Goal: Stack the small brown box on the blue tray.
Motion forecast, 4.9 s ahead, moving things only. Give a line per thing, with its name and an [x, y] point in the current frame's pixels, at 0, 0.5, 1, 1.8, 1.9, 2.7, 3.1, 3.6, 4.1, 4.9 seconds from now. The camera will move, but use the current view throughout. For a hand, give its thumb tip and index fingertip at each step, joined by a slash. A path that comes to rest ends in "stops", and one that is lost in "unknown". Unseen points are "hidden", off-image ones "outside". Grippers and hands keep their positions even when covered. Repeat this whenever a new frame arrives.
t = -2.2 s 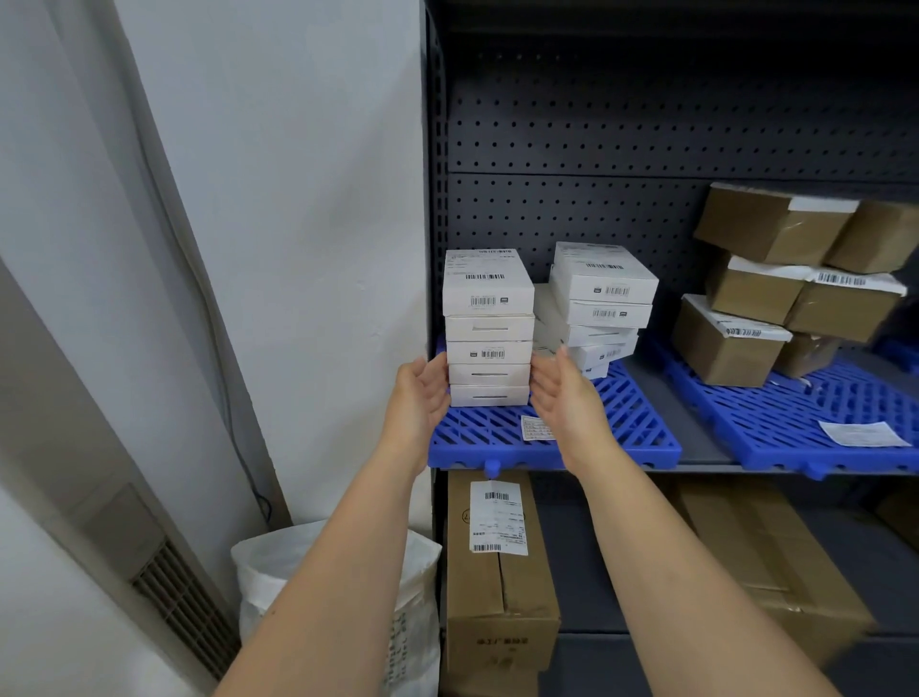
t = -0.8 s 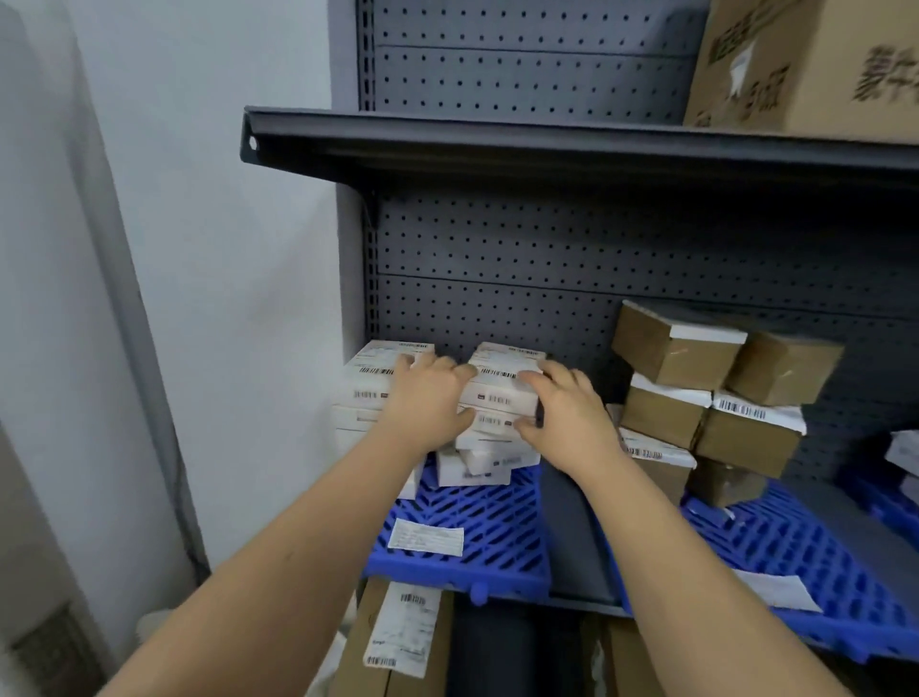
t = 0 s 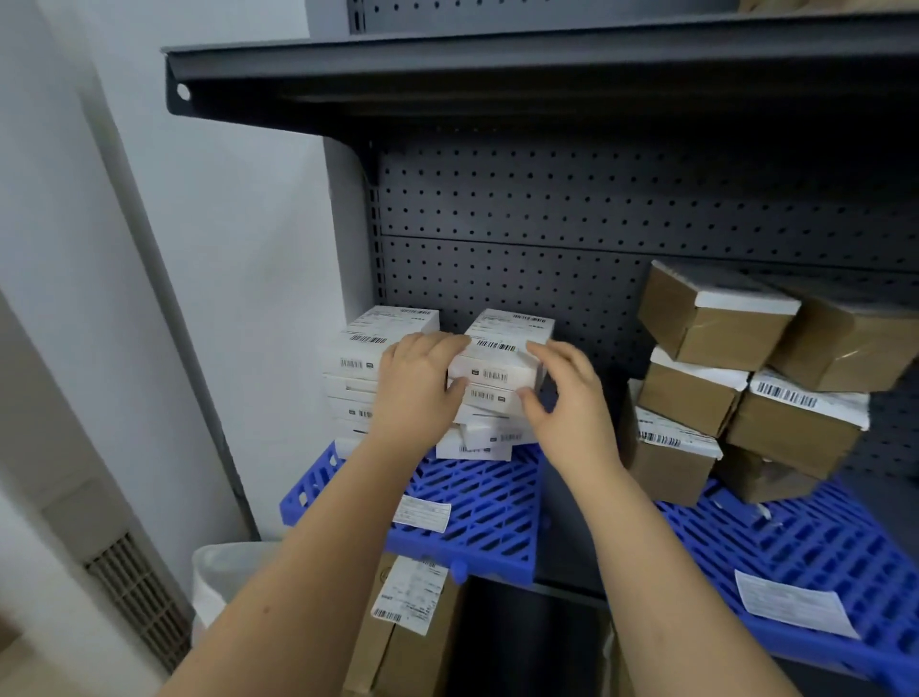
stack of flat white boxes: [497, 388] [490, 385] [491, 386] [495, 385] [498, 385] [501, 384] [480, 384] [488, 392] [479, 400] [462, 402]
left hand: [464, 379]/[465, 339] [472, 403]/[465, 361] [457, 424]/[450, 372] [473, 443]/[463, 385] [471, 450]/[465, 390] [472, 468]/[467, 411] [451, 465]/[461, 404] [442, 481]/[454, 428] [410, 487]/[439, 436] [400, 491]/[426, 436]
right hand: [524, 388]/[526, 347] [525, 412]/[534, 376] [533, 411]/[544, 376] [549, 388]/[521, 383] [553, 388]/[524, 381] [563, 391]/[529, 394] [534, 403]/[506, 398] [551, 415]/[521, 416] [553, 427]/[516, 431] [530, 434]/[498, 435]

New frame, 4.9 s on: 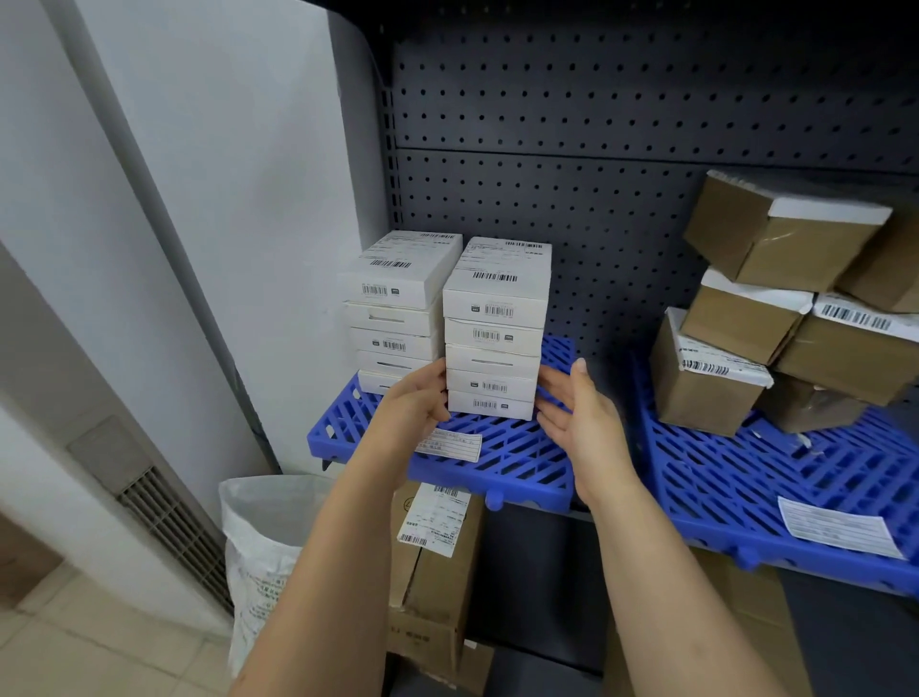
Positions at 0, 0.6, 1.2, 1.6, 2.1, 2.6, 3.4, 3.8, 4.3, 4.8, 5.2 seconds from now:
stack of small brown boxes: [853, 348] [853, 348] [853, 348] [853, 348] [853, 348] [853, 348] [853, 348] [853, 348] [853, 348] [892, 336] [887, 345]
left hand: [433, 422]/[456, 366] [348, 363]/[352, 338] [342, 311]/[361, 304] [338, 309]/[368, 300] [330, 292]/[362, 277] [329, 287]/[357, 272] [506, 204]/[521, 151] [817, 273]/[825, 187] outside outside/[888, 232] [869, 252]/[898, 242]
right hand: [571, 362]/[534, 365] [556, 356]/[539, 345] [541, 344]/[518, 338] [546, 342]/[518, 341] [528, 303]/[524, 296] [524, 296]/[521, 294] [567, 246]/[584, 174] [888, 318]/[895, 236] outside outside outside

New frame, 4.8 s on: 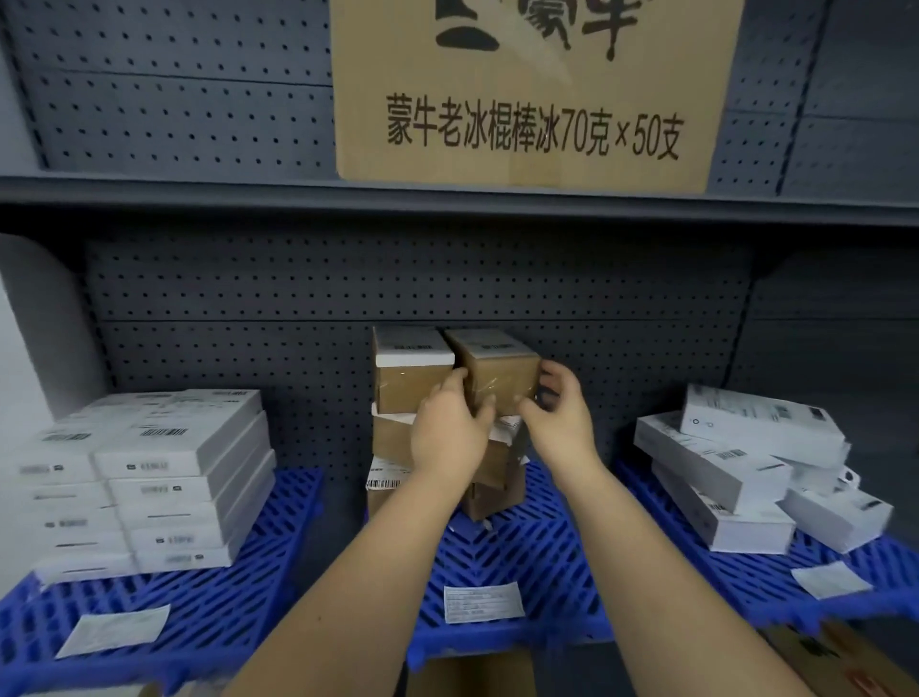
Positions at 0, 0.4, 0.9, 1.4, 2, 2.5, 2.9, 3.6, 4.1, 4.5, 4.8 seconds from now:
stack of small brown boxes: [497, 434] [491, 442] [488, 445] [487, 447] [492, 446] [509, 445] [493, 437] [496, 437] [507, 458] [515, 467] [518, 459]
left hand: [491, 391]/[464, 366] [437, 386]/[456, 376] [420, 384]/[439, 376] [423, 398]/[435, 384] [443, 437]/[461, 422] [474, 446]/[479, 428] [454, 440]/[462, 422] [468, 465]/[466, 446] [453, 494]/[472, 472] [462, 501]/[482, 480] [472, 494]/[472, 475]
right hand: [523, 397]/[543, 361] [545, 409]/[532, 378] [534, 411]/[523, 378] [524, 430]/[530, 386] [519, 442]/[528, 415] [569, 424]/[541, 415] [559, 411]/[533, 400] [554, 437]/[521, 435] [580, 471]/[543, 470] [584, 484]/[550, 479] [559, 491]/[560, 465]

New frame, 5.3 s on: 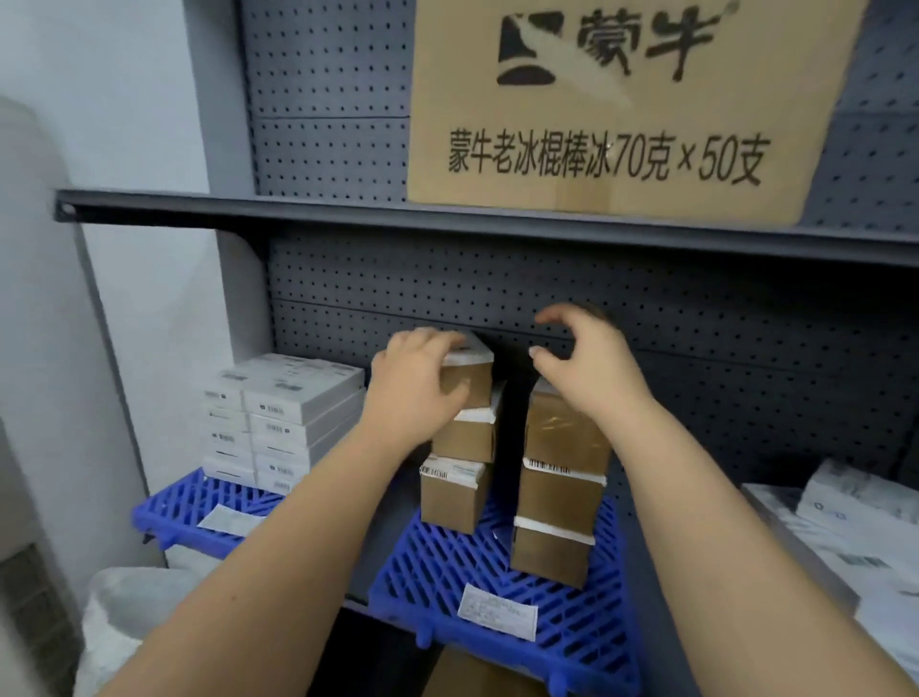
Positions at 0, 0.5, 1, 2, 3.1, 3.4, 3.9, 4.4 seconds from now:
stack of small brown boxes: [465, 431] [462, 432] [464, 436] [455, 439] [459, 456] [463, 468] [474, 470] [481, 471]
left hand: [463, 378]/[460, 336] [441, 385]/[422, 337] [445, 380]/[447, 335] [395, 390]/[423, 386] [400, 445]/[422, 432] [403, 457]/[423, 441] [414, 474]/[430, 454] [433, 467]/[446, 449]
right hand: [535, 343]/[536, 316] [458, 374]/[467, 328] [462, 388]/[473, 350] [504, 412]/[482, 395] [497, 475]/[485, 455] [509, 501]/[488, 479] [515, 520]/[515, 498] [622, 486]/[602, 471]

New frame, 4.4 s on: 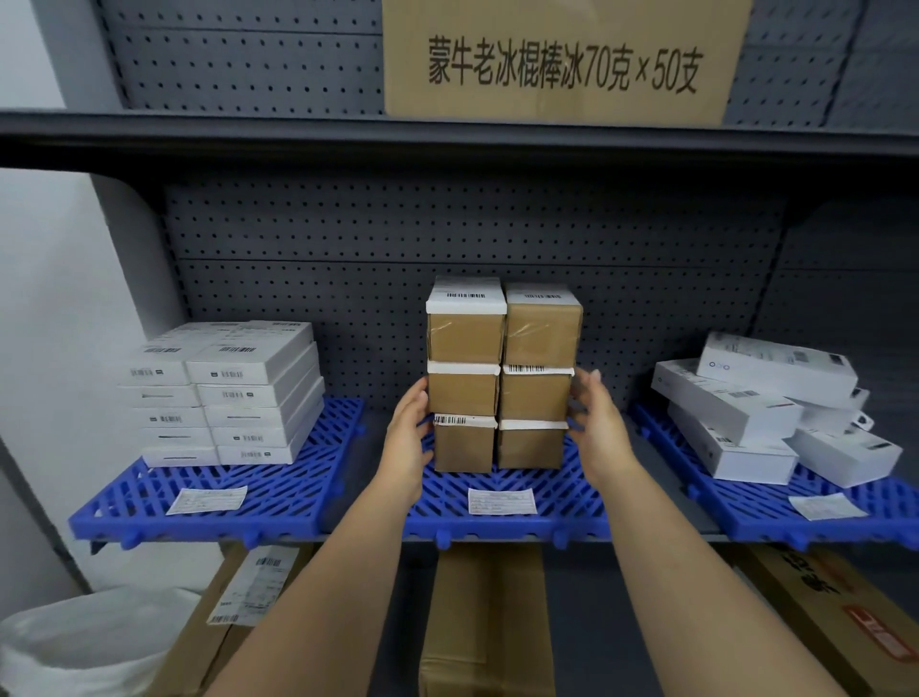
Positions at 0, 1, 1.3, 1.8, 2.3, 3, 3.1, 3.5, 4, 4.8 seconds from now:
stack of three white boxes: [818, 405] [818, 405] [818, 405] [818, 405] [818, 405] [818, 412] [813, 411] [819, 406] [870, 402] [879, 411]
left hand: [424, 393]/[430, 376] [443, 351]/[403, 308] [495, 290]/[477, 215] [805, 325]/[790, 239] [896, 431]/[864, 368] [797, 376]/[759, 350] [800, 379]/[764, 350] [818, 373]/[778, 344] [886, 370]/[827, 356] [857, 413]/[852, 401]
right hand: [590, 371]/[568, 367] [562, 350]/[590, 312] [602, 316]/[623, 250] [896, 357]/[905, 278] outside [815, 393]/[811, 345] [812, 391]/[809, 347] [826, 391]/[820, 349] [907, 363]/[887, 352] outside/[909, 387]

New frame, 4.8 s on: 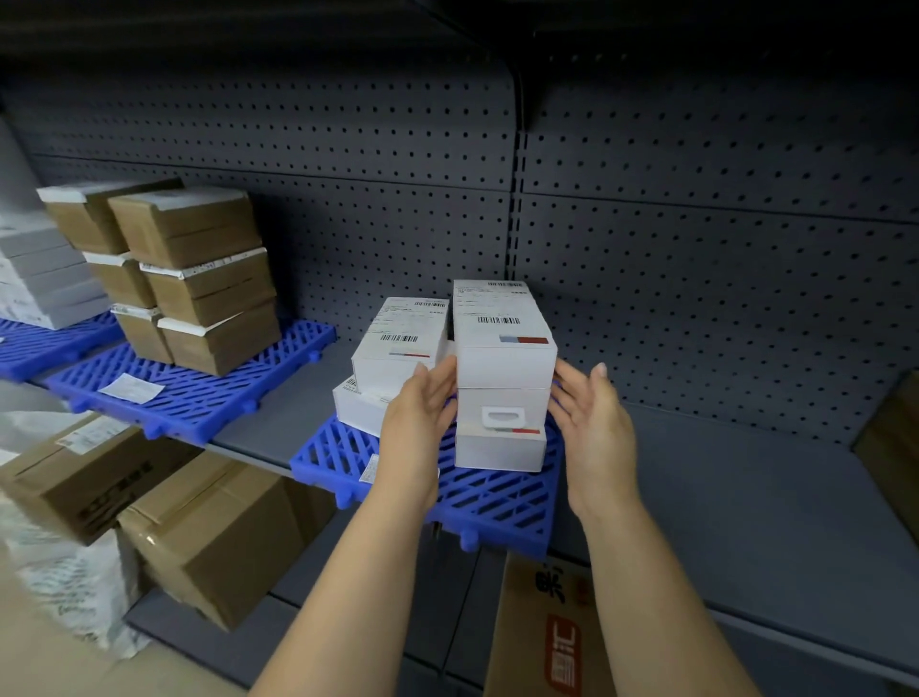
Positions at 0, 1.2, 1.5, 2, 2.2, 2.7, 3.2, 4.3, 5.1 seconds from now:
stack of two white boxes: [393, 365] [393, 365] [393, 365] [393, 365] [393, 365] [389, 368] [404, 371] [410, 373] [416, 373]
left hand: [424, 371]/[461, 360] [423, 384]/[461, 386] [421, 382]/[466, 388] [429, 328]/[449, 318] [405, 271]/[418, 250] [356, 331]/[362, 295] [347, 373]/[359, 338] [346, 391]/[349, 349] [357, 390]/[359, 356]
right hand: [594, 364]/[549, 358] [569, 409]/[543, 393] [594, 410]/[550, 394] [577, 330]/[574, 306] [485, 272]/[489, 233] [386, 333]/[388, 292] [383, 392]/[393, 350] [385, 411]/[397, 365] [421, 399]/[395, 388]

